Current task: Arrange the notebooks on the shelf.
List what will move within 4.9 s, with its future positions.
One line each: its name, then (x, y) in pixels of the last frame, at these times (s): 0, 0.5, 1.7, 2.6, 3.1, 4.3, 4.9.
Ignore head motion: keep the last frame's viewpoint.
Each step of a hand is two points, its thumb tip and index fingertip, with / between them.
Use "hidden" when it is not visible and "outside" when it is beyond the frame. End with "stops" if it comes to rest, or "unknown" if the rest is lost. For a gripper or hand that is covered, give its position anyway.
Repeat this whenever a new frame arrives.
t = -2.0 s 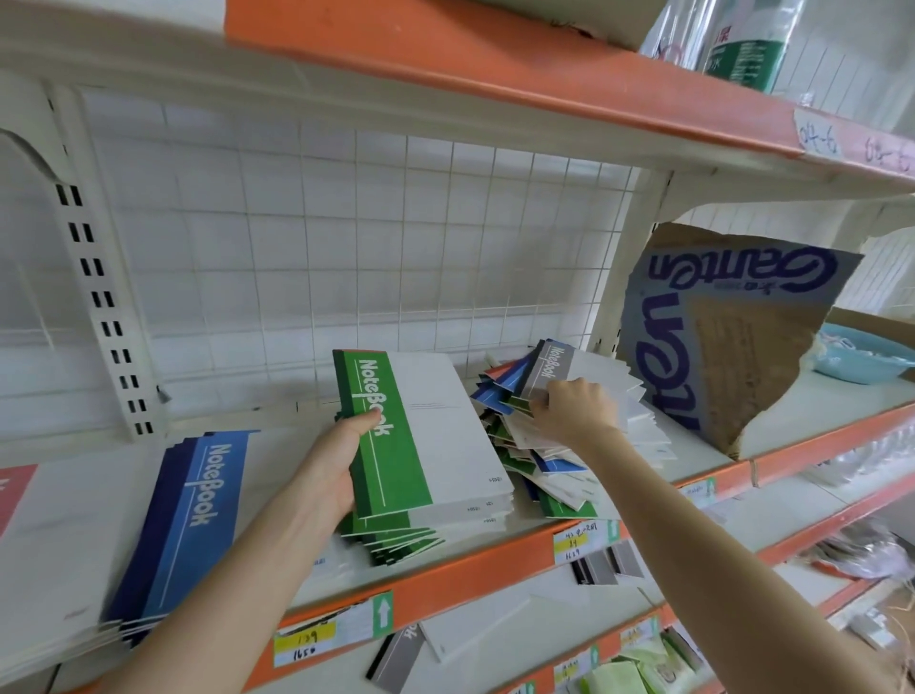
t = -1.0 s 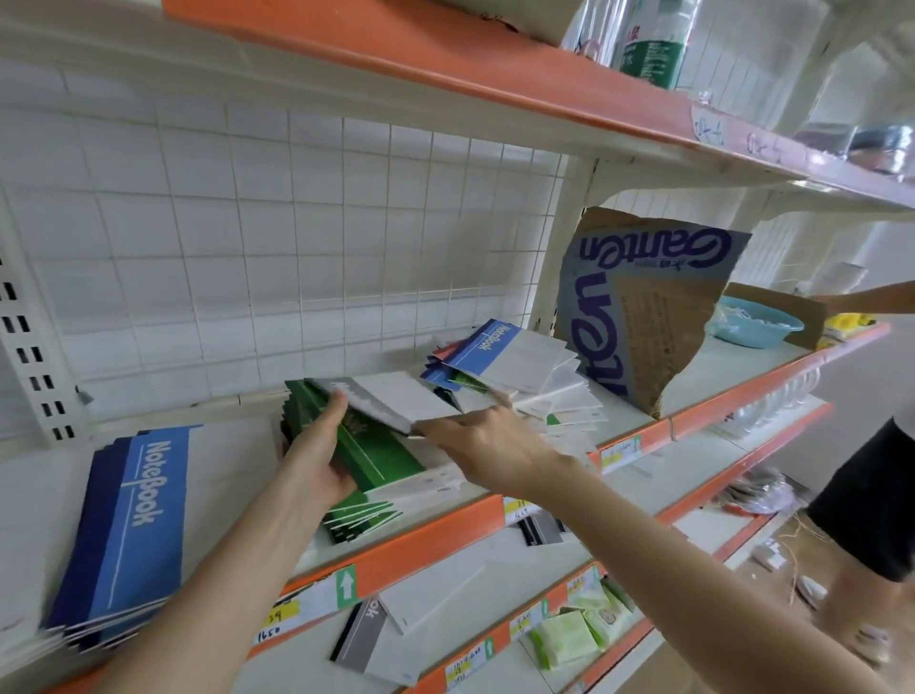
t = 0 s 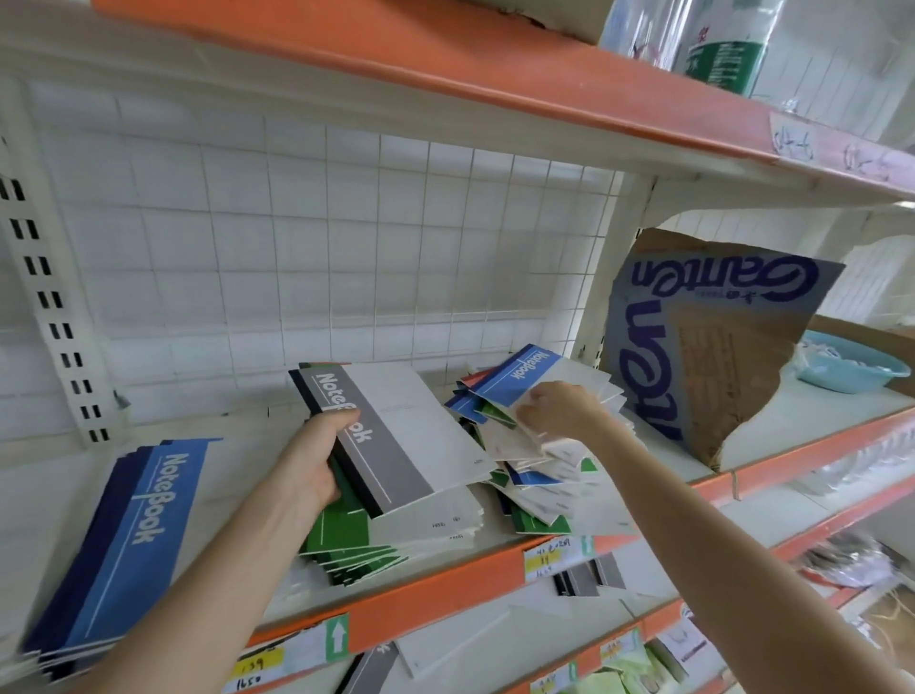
gray and white notebook: (393, 432) (415, 432) (411, 504) (412, 504) (416, 518) (419, 517) (328, 515)
blue and white notebook: (543, 381) (550, 374) (421, 437) (404, 494) (409, 507) (409, 507) (315, 505)
red and white notebook: (475, 379) (475, 379) (518, 381) (420, 429) (418, 437) (417, 442) (354, 445)
notebook with purple sky picture: hidden hidden (588, 398) (543, 389) (540, 388) (554, 387) (435, 423)
left hand: (366, 416)/(372, 416) (386, 409)/(393, 415) (381, 415)/(383, 419) (384, 421)/(382, 421) (381, 434)/(380, 429) (380, 437)/(378, 427) (322, 394)/(348, 428)
right hand: (521, 403)/(530, 408) (537, 396)/(536, 388) (520, 403)/(518, 402) (517, 425)/(523, 414) (543, 411)/(542, 421) (544, 409)/(525, 370) (519, 401)/(499, 404)

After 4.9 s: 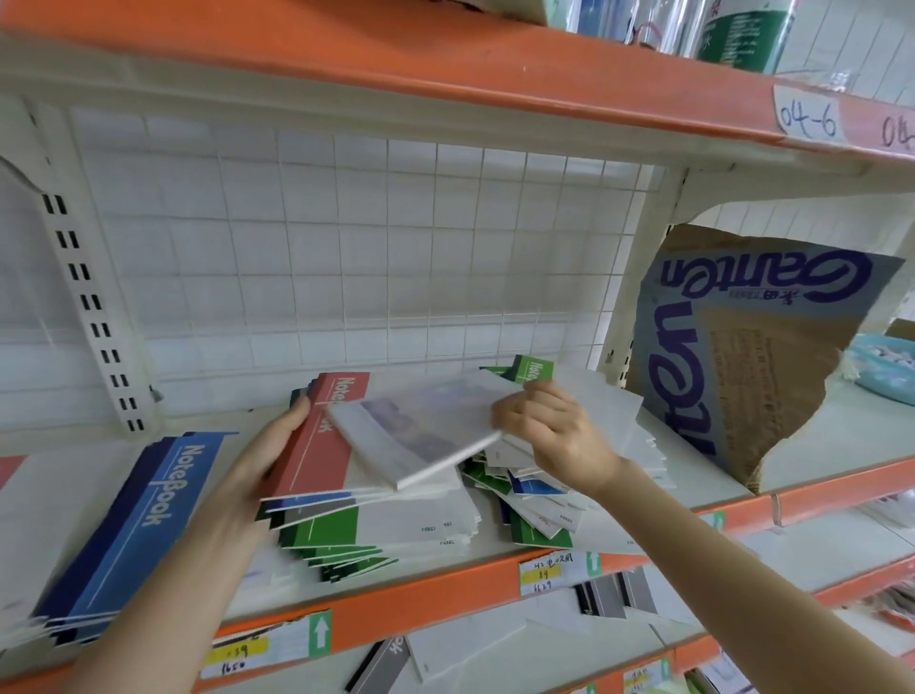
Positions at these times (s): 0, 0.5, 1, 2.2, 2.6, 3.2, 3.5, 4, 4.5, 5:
gray and white notebook: (317, 511) (297, 537) outside hidden hidden hidden hidden hidden outside outside
blue and white notebook: (309, 501) (287, 528) (140, 673) hidden outside outside hidden outside outside outside
red and white notebook: (343, 444) (288, 465) (121, 589) hidden outside outside hidden outside outside outside
notebook with purple sky picture: (426, 425) (355, 403) (191, 466) outside outside outside outside outside stops
left hand: (318, 393)/(341, 426) (265, 422)/(267, 430) (41, 530)/(39, 554) unknown
right hand: (517, 406)/(492, 408) (453, 381)/(458, 352) (279, 448)/(267, 421) outside outside outside outside outside outside (17, 518)/(64, 480)

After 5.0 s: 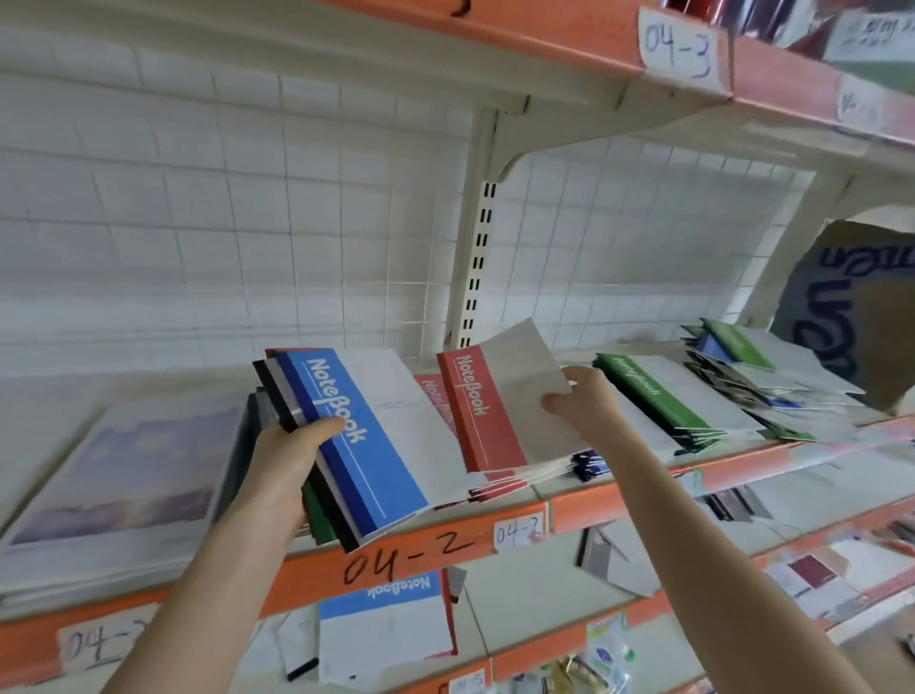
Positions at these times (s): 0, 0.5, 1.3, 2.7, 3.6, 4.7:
green and white notebook: hidden hidden hidden (387, 463) (221, 462) (681, 385)
red and white notebook: hidden hidden hidden (320, 377) (120, 419) (541, 396)
gray and white notebook: (293, 401) (313, 434) (504, 442) (470, 420) (311, 449) (533, 419)
blue and white notebook: (375, 434) (368, 442) (522, 399) (596, 413) stops
red and white notebook: (512, 401) (482, 414) hidden hidden (478, 421) (478, 421)
left hand: (347, 416)/(338, 410) (320, 438)/(318, 430) (440, 421)/(441, 408) (385, 396)/(392, 400) (111, 460)/(118, 442) (574, 379)/(574, 365)
right hand: (544, 401)/(542, 382) (517, 406)/(518, 389) (574, 395)/(575, 396) (498, 418)/(506, 421) (360, 420)/(376, 421) (733, 382)/(726, 371)

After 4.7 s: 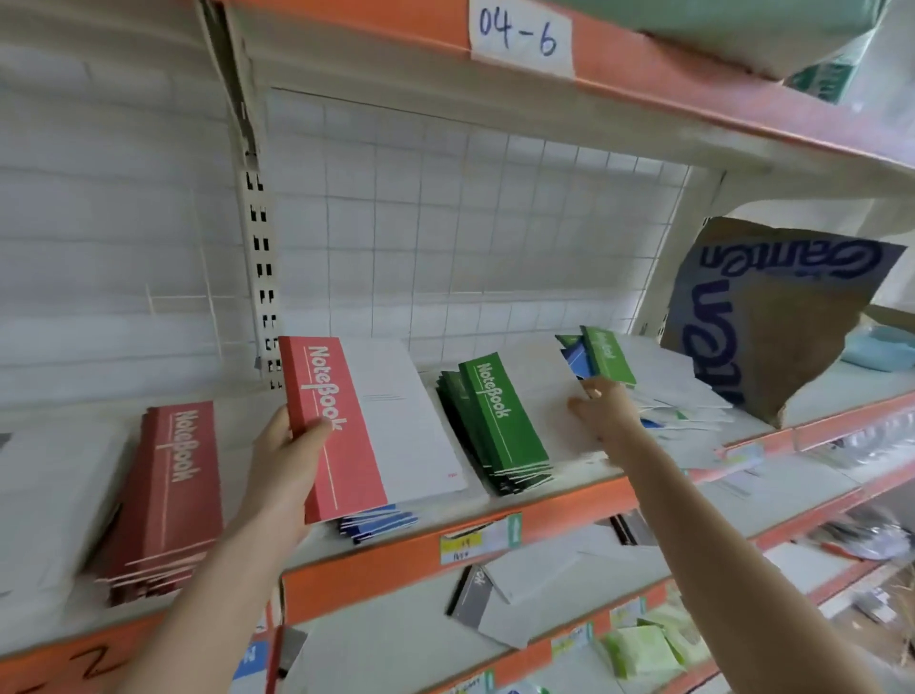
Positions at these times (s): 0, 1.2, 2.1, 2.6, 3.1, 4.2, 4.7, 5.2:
red and white notebook: (372, 425) (228, 469) (246, 449) stops
green and white notebook: (646, 365) (646, 365) (646, 365) (646, 365) (642, 361) (556, 408) (579, 448) hidden
gray and white notebook: hidden hidden hidden hidden hidden (657, 366) (583, 401) (555, 403)
blue and white notebook: hidden (580, 362) (580, 362) (580, 362) (580, 362) (580, 362) (580, 362) (609, 361)
left hand: (330, 415)/(333, 396) (192, 484)/(151, 438) (364, 504)/(331, 490) (538, 423)/(506, 413) (555, 422)/(526, 417) (551, 408)/(545, 397) (555, 387)/(567, 392) (536, 394)/(531, 383)
right hand: (572, 402)/(570, 388) (380, 434)/(386, 410) (426, 446)/(435, 419) (626, 381)/(629, 367) (651, 375)/(647, 377) (649, 387)/(648, 387) (632, 428)/(609, 425) (618, 382)/(620, 380)

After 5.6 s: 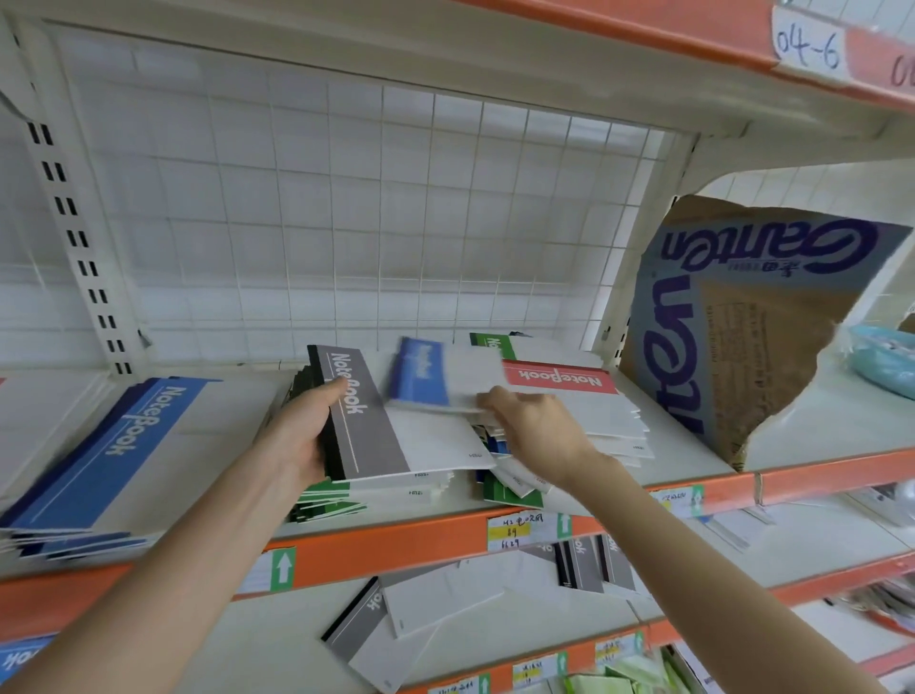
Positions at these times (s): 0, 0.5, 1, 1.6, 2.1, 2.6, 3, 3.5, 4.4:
gray and white notebook: (389, 425) (347, 479) (349, 479) (356, 484) (359, 485) (376, 472) hidden hidden hidden
blue and white notebook: (450, 376) (357, 408) (378, 414) (299, 455) (305, 457) (324, 448) (326, 449) (319, 459) (330, 460)
red and white notebook: (575, 396) (548, 396) (452, 382) (375, 417) (380, 415) (382, 422) hidden hidden hidden
green and white notebook: (526, 349) (526, 349) (526, 349) (543, 376) (542, 374) (393, 375) (378, 411) (377, 419) (375, 493)
gray and white notebook: hidden hidden hidden hidden hidden (549, 374) (546, 373) (541, 374) (372, 423)
left hand: (357, 378)/(375, 389) (325, 401)/(325, 398) (316, 377)/(341, 404) (338, 398)/(342, 399) (340, 396)/(341, 396) (342, 373)/(353, 389) (344, 399)/(342, 392) (339, 403)/(337, 395) (360, 412)/(356, 414)
right hand: (501, 409)/(483, 400) (450, 407)/(486, 403) (478, 394)/(469, 407) (502, 427)/(503, 394) (502, 409)/(507, 382) (448, 393)/(437, 396) (490, 388)/(486, 391) (514, 384)/(520, 395) (413, 442)/(403, 440)

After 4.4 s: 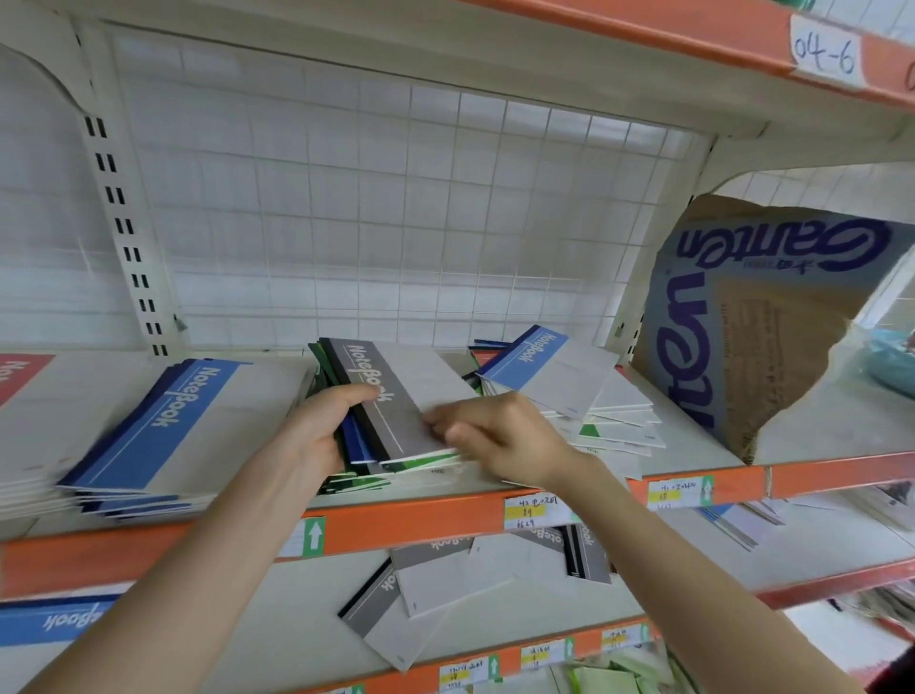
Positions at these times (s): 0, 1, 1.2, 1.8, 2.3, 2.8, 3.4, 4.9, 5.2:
blue and white notebook: (356, 439) (316, 437) (280, 445) (59, 502) outside outside outside outside outside
red and white notebook: hidden hidden hidden hidden hidden hidden hidden outside (16, 405)
green and white notebook: (407, 462) (383, 458) (348, 460) (132, 512) outside outside outside outside (233, 390)
gray and white notebook: (405, 399) (380, 444) (346, 448) (136, 426) outside outside outside outside outside
blue and white notebook: (549, 368) (391, 386) (354, 380) (278, 389) (222, 417) (198, 415) (198, 415) (198, 415) hidden
left hand: (388, 393)/(385, 395) (348, 376)/(358, 389) (312, 377)/(317, 383) (93, 420)/(111, 412) outside outside outside outside outside
right hand: (440, 420)/(428, 420) (425, 418)/(419, 417) (420, 388)/(408, 386) (334, 389)/(331, 392) (272, 421)/(291, 415) outside outside (18, 423)/(27, 410) (325, 419)/(311, 408)

